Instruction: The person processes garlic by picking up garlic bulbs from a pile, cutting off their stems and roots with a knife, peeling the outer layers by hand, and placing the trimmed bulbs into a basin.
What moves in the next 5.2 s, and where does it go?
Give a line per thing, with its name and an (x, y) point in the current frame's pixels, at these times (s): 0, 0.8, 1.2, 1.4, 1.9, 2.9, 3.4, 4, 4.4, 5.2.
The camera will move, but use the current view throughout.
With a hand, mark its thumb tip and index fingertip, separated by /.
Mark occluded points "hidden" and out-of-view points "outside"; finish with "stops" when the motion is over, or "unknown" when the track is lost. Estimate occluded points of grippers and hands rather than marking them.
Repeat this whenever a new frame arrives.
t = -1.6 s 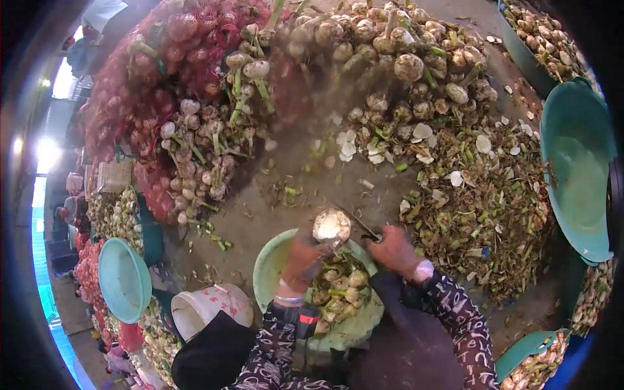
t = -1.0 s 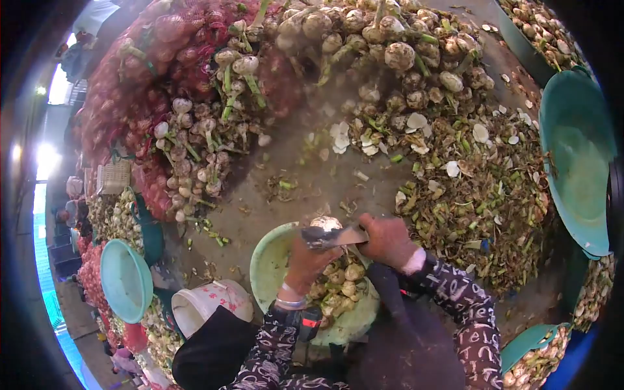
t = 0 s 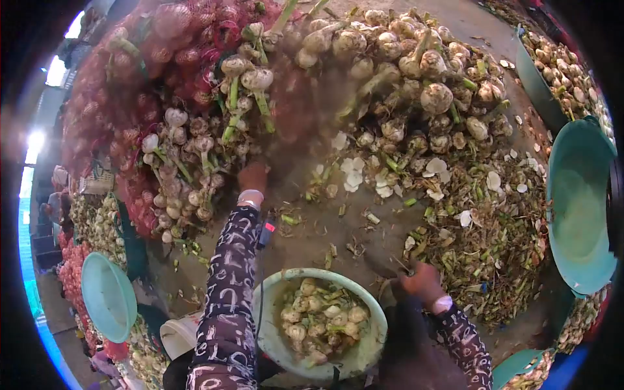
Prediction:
knife: (398, 266) (377, 274) (360, 278) (352, 292) (383, 263) (400, 280) (395, 253) (405, 279) (385, 261) (379, 267)
garlic bulb: (293, 204) (345, 275) (361, 285) (367, 290) (366, 300) (393, 302) (416, 287) (379, 285) (365, 309) hidden
left hand: (262, 176)/(260, 168) (334, 276)/(324, 253) (358, 289)/(351, 268) (361, 297)/(355, 274) (369, 304)/(361, 283) (382, 301)/(376, 283) (382, 296)/(379, 274) (362, 272)/(361, 259) (350, 286)/(351, 275) (224, 193)/(211, 182)
right hand: (400, 275)/(409, 265) (377, 290)/(380, 274) (378, 295)/(382, 278) (379, 301)/(387, 286) (385, 285)/(391, 270) (401, 286)/(398, 272) (411, 269)/(391, 273) (403, 271)/(396, 266) (391, 279)/(395, 269) (388, 288)/(397, 279)

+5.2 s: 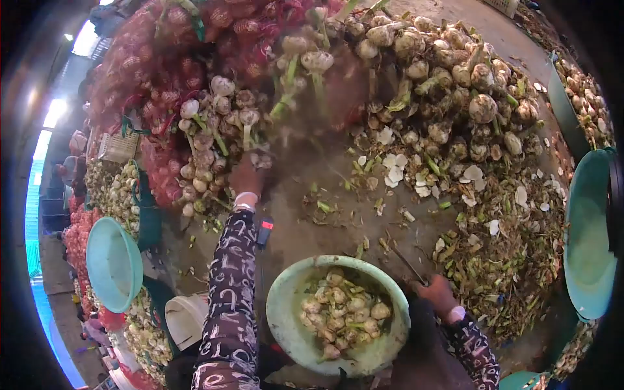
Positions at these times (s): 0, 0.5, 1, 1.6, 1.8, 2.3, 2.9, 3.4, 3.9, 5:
knife: (409, 265) (416, 262) (423, 262) (423, 265) (371, 263) (448, 252) (403, 271) (404, 258) (404, 256) (398, 293)
garlic bulb: hidden hidden (269, 186) (334, 205) (366, 246) (386, 290) (378, 292) hidden hidden hidden
garlic bulb: (260, 160) (291, 226) (291, 226) (291, 226) (291, 226) (291, 226) (291, 226) (295, 222) (365, 254) (392, 274)
left hand: (260, 171)/(248, 158) (271, 192)/(258, 190) (275, 186)/(260, 193) (340, 230)/(338, 201) (374, 264)/(372, 237) (394, 295)/(391, 279) (361, 289)/(375, 272) (298, 223)/(290, 215) (363, 270)/(361, 254) (401, 287)/(400, 271)
right hand: (416, 286)/(423, 280) (419, 281)/(424, 275) (428, 284)/(435, 276) (413, 267)/(417, 254) (397, 280)/(405, 260) (443, 260)/(449, 253) (408, 278)/(413, 266) (410, 277)/(420, 271) (403, 264)/(408, 255) (419, 307)/(433, 290)

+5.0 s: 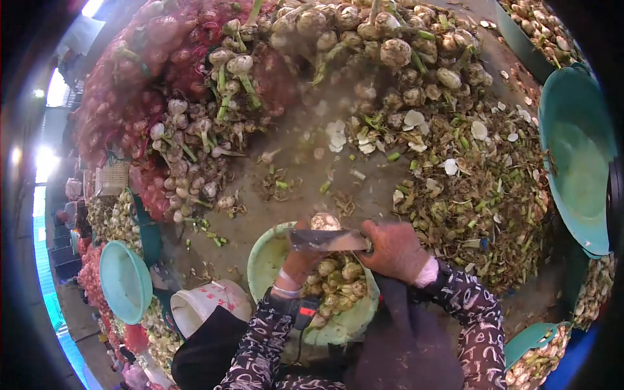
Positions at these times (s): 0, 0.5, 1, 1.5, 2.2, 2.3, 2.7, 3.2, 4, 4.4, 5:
knife: (331, 241) (404, 202) (365, 220) (294, 229) (401, 195) (396, 207) (365, 198) (368, 215) (338, 206) (366, 191) (320, 241)
garlic bulb: (325, 224) (322, 267) hidden hidden hidden hidden hidden hidden hidden hidden hidden
garlic bulb: (225, 203) (225, 203) (233, 196) (294, 212) (326, 260) (318, 228) (306, 219) (328, 281) stops
garlic bulb: hidden hidden hidden hidden hidden hidden hidden (197, 191) (256, 211) (290, 242) (320, 224)
left hand: (329, 233)/(331, 220) (325, 296)/(333, 253) (240, 199)/(228, 204) (301, 227)/(296, 201) (330, 281)/(332, 238) (330, 245)/(328, 215) (290, 207)/(301, 206) (257, 217)/(245, 205) (247, 201)/(258, 201) (275, 224)/(296, 223) (322, 240)/(322, 216)
right hand: (357, 253)/(368, 234) (397, 210)/(410, 205) (365, 229)/(376, 220) (325, 240)/(329, 223) (389, 203)/(400, 200) (390, 209)/(402, 204) (363, 214)/(367, 203) (375, 234)/(389, 229) (333, 216)/(342, 206) (358, 210)/(368, 203) (354, 251)/(358, 233)

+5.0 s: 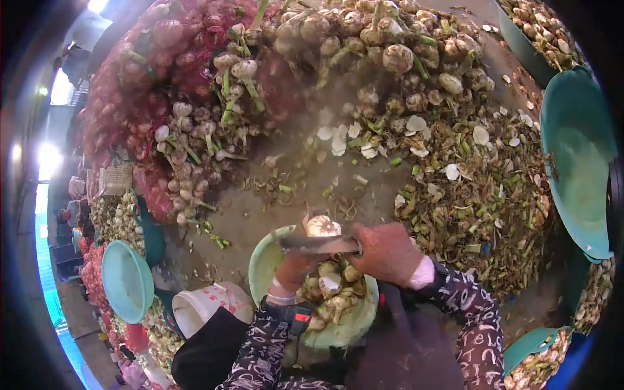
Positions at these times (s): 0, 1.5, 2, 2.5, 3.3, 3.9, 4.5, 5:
knife: (322, 245) (354, 215) (331, 209) (359, 225) (357, 223) (356, 222) (288, 231) (331, 219)
garlic bulb: hidden (233, 204) (302, 221) (314, 225) (302, 273) hidden hidden hidden
garlic bulb: hidden hidden hidden hidden hidden hidden (292, 219) (313, 238)
left hand: (324, 243)/(323, 220) (222, 197)/(228, 196) (299, 225)/(302, 216) (314, 235)/(313, 217) (300, 289)/(310, 253) (224, 212)/(216, 204) (299, 238)/(303, 224) (326, 252)/(322, 230)
right hand: (354, 255)/(359, 237) (366, 238)/(376, 230) (330, 226)/(337, 211) (357, 236)/(364, 224) (380, 210)/(395, 206) (364, 239)/(379, 236) (318, 242)/(325, 225) (360, 231)/(362, 217)

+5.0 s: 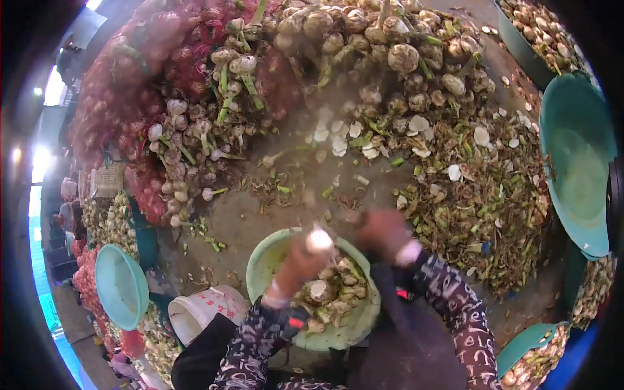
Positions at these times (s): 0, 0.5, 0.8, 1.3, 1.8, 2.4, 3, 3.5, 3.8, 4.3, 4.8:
knife: (336, 221) (371, 210) (363, 218) (371, 227) (333, 218) (349, 215) (367, 212) (378, 220) (377, 226) (315, 221) (386, 206)
garlic bulb: (319, 242) (292, 229) (292, 227) hidden hidden hidden hidden hidden hidden hidden hidden
garlic bulb: (208, 194) (208, 194) (208, 194) (206, 194) (245, 196) (318, 258) (302, 228) hidden hidden hidden hidden
garlic bulb: hidden hidden hidden hidden hidden hidden hidden hidden hidden (293, 208) (321, 247)
left hand: (333, 257)/(328, 234) (299, 223)/(299, 219) (301, 222)/(306, 221) (214, 197)/(206, 196) (258, 205)/(255, 193) (333, 269)/(326, 241) (284, 222)/(297, 216) (224, 158)/(215, 159) (223, 156)/(218, 164) (302, 223)/(301, 205) (335, 257)/(326, 234)
right hand: (364, 233)/(366, 219) (373, 224)/(380, 215) (362, 227)/(371, 221) (380, 247)/(392, 243) (336, 230)/(346, 216) (375, 211)/(390, 212) (354, 217)/(361, 207) (387, 241)/(398, 235) (382, 245)/(396, 241) (341, 234)/(346, 217) (386, 223)/(393, 214)

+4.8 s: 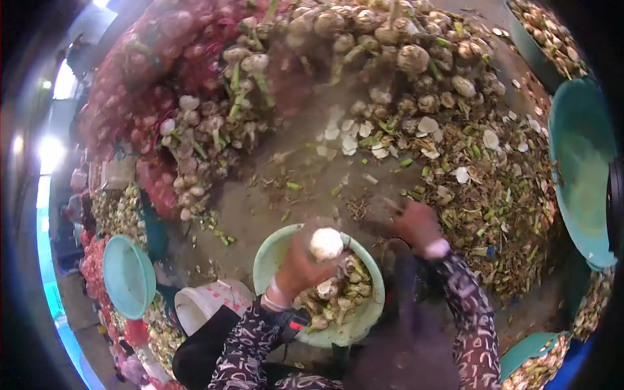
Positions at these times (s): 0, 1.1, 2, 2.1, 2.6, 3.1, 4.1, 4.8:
knife: (393, 206) (382, 224) (342, 227) (340, 229) (365, 218) (385, 209) (388, 228) (363, 208)
garlic bulb: hidden hidden (330, 213) (329, 215) (344, 251) (313, 212) hidden hidden
left hand: (340, 254)/(331, 230) (258, 137)/(250, 139) (337, 235)/(337, 217) (339, 238)/(339, 224) (358, 261)/(356, 237) (322, 215)/(324, 209) (272, 124)/(255, 122) (325, 199)/(322, 173)
right hand: (393, 223)/(400, 214) (394, 244)/(407, 238) (363, 240)/(374, 228) (365, 244)/(377, 232) (394, 233)/(401, 223) (387, 229)/(391, 218) (396, 244)/(405, 243) (375, 223)/(382, 210)

